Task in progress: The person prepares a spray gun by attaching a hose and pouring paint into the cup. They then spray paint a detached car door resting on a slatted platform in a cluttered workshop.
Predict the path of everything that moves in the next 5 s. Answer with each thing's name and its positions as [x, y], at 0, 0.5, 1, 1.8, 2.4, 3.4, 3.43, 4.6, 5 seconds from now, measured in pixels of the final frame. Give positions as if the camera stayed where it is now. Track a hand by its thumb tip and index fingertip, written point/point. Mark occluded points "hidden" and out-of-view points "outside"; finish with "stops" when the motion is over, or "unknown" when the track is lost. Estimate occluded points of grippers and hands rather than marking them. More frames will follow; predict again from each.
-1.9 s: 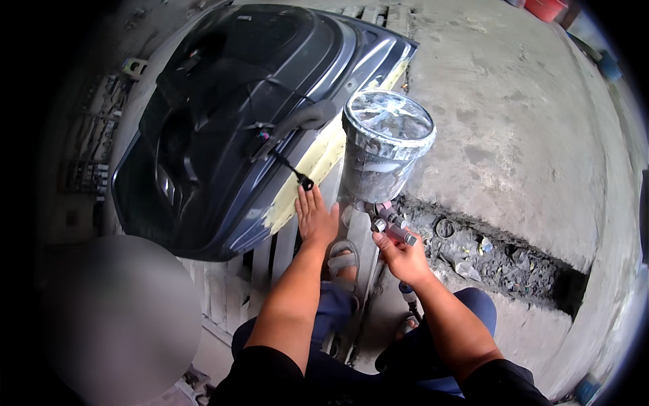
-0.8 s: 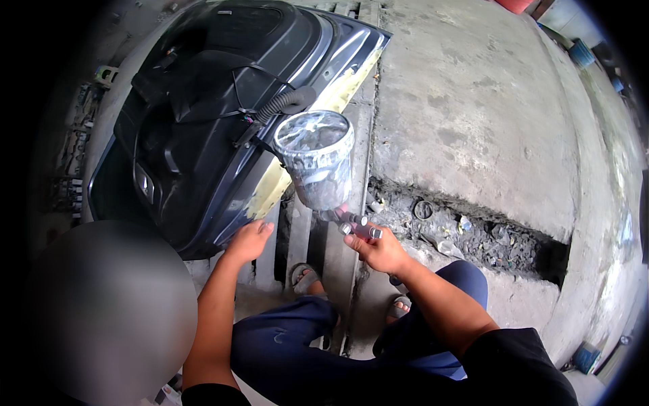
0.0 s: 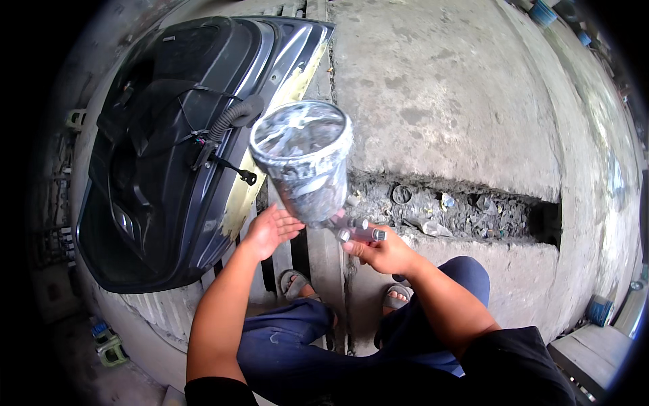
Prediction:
paint spray gun with cup and air hose: [318, 208] [337, 176] [335, 177] [323, 191] [276, 222] [242, 220] [242, 220] [250, 210] [250, 209]
left hand: [278, 202]/[295, 211] [341, 198]/[338, 194] [348, 205]/[340, 198] [270, 202]/[286, 198] [259, 259]/[254, 264] [275, 309]/[268, 305] stops
right hand: [346, 245]/[350, 238] [353, 214]/[356, 207] [350, 215]/[353, 209] [341, 230]/[354, 234] [306, 254]/[312, 243] [273, 248]/[281, 240] [273, 248]/[281, 240] [280, 241]/[288, 233] [281, 240]/[289, 231]

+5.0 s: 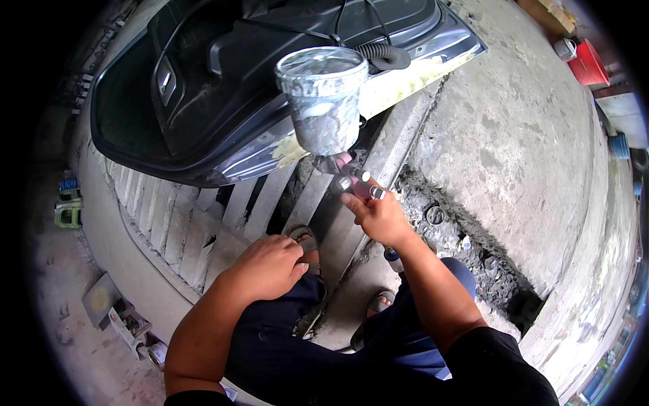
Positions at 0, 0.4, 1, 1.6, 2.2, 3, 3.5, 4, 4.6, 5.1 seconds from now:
paint spray gun with cup and air hose: [331, 149] [302, 160] [342, 145] [322, 153] [348, 134] [325, 138] [358, 151] [368, 144] [337, 160] [382, 144]
left hand: [304, 267]/[295, 259] [299, 269]/[290, 261] [309, 268]/[299, 258] [308, 268]/[297, 259] [305, 270]/[294, 261] [301, 268]/[291, 259] [313, 266]/[303, 256] stops
right hand: [346, 199]/[356, 195] [325, 207]/[333, 201] [354, 195]/[362, 192] [341, 202]/[350, 196] [351, 188]/[361, 184] [331, 190]/[341, 188] [357, 197]/[368, 197] [364, 194]/[373, 186] [342, 208]/[350, 201] [375, 194]/[382, 191]

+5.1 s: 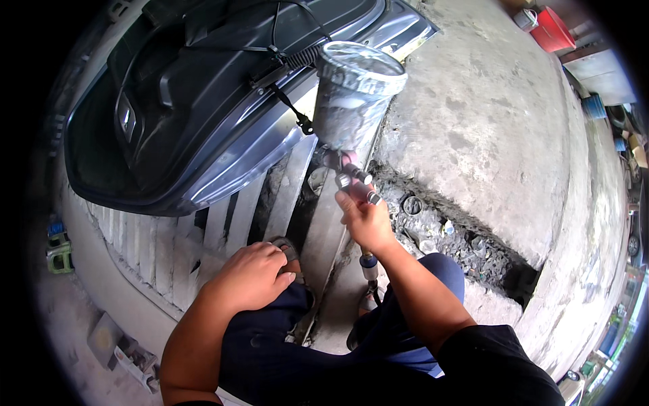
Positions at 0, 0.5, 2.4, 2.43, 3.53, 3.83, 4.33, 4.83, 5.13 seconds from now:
paint spray gun with cup and air hose: [340, 145] [348, 128] [348, 116] [345, 116] [386, 90] [392, 88] [391, 85] [398, 80] [409, 75]
left hand: [290, 276]/[280, 267] [292, 271]/[283, 260] [286, 268]/[278, 256] [286, 267]/[277, 256] [280, 267]/[272, 255] [280, 265]/[271, 254] [281, 264]/[273, 253] stops
right hand: [339, 197]/[347, 192] [344, 180]/[352, 190] [340, 164]/[346, 186] [337, 166]/[343, 187] [369, 136]/[369, 154] [374, 132]/[373, 149] [374, 128]/[375, 150] [389, 129]/[389, 151] [396, 122]/[396, 140]

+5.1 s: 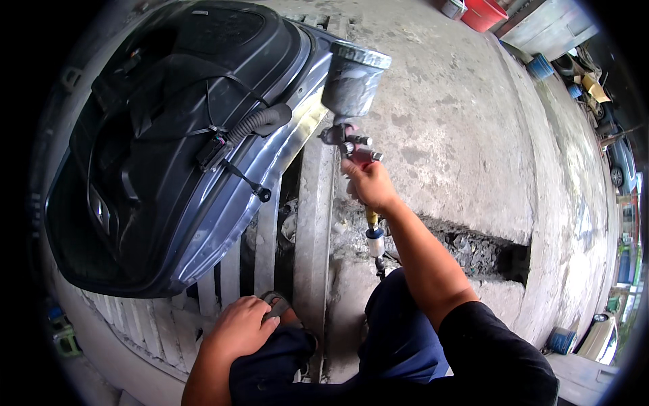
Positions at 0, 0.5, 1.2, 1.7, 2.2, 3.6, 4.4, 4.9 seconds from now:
paint spray gun with cup and air hose: [345, 114] [350, 86] [327, 140] [333, 145] [362, 130] [333, 131] [330, 131] [327, 140]
left hand: [277, 321]/[267, 312] [280, 320]/[272, 310] [284, 319]/[275, 310] [283, 320]/[275, 310] [283, 307]/[274, 299] outside outside outside
right hand: [343, 164]/[348, 179] [348, 134]/[355, 149] [325, 193]/[333, 208] [329, 194]/[337, 206] [352, 179]/[356, 191] [323, 169]/[329, 175] [321, 168]/[328, 175] [320, 178]/[328, 186]

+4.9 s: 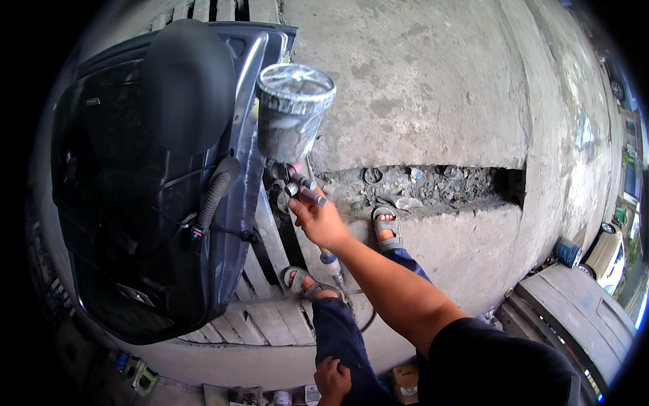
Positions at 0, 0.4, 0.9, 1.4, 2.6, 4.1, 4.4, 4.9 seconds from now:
paint spray gun with cup and air hose: [284, 157] [290, 144] [312, 88] [296, 135] [318, 86] [330, 62] [335, 66] [319, 97]
right hand: [290, 203]/[300, 203] [294, 192]/[302, 191] [304, 141]/[315, 143] [304, 183]/[315, 181] [313, 137]/[323, 134] [321, 118]/[334, 118] [326, 118]/[336, 116] [319, 155]/[332, 151]

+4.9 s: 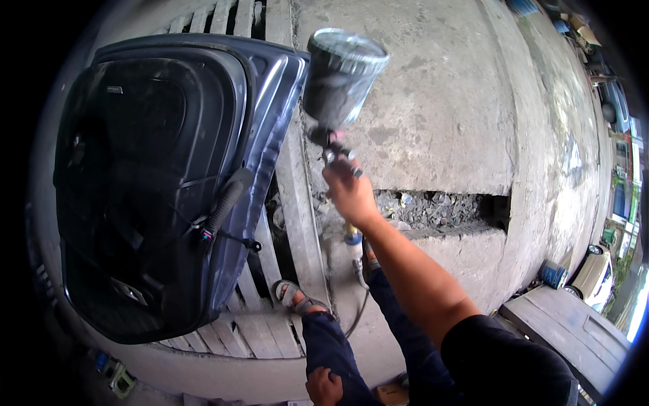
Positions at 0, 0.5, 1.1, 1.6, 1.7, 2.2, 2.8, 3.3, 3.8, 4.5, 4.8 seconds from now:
paint spray gun with cup and air hose: [328, 123] [314, 177] [315, 213] [306, 231] [307, 230] [300, 252] [294, 287] [330, 210] [312, 174] [331, 150] [331, 147]
right hand: [324, 174]/[335, 172] [317, 222]/[322, 215] [317, 248]/[320, 241] [313, 264]/[319, 262] [313, 262]/[318, 260] [304, 278]/[309, 273] [303, 309]/[303, 301] [327, 242]/[330, 239] [316, 210]/[320, 208] [325, 193]/[331, 190] [323, 191]/[328, 186]

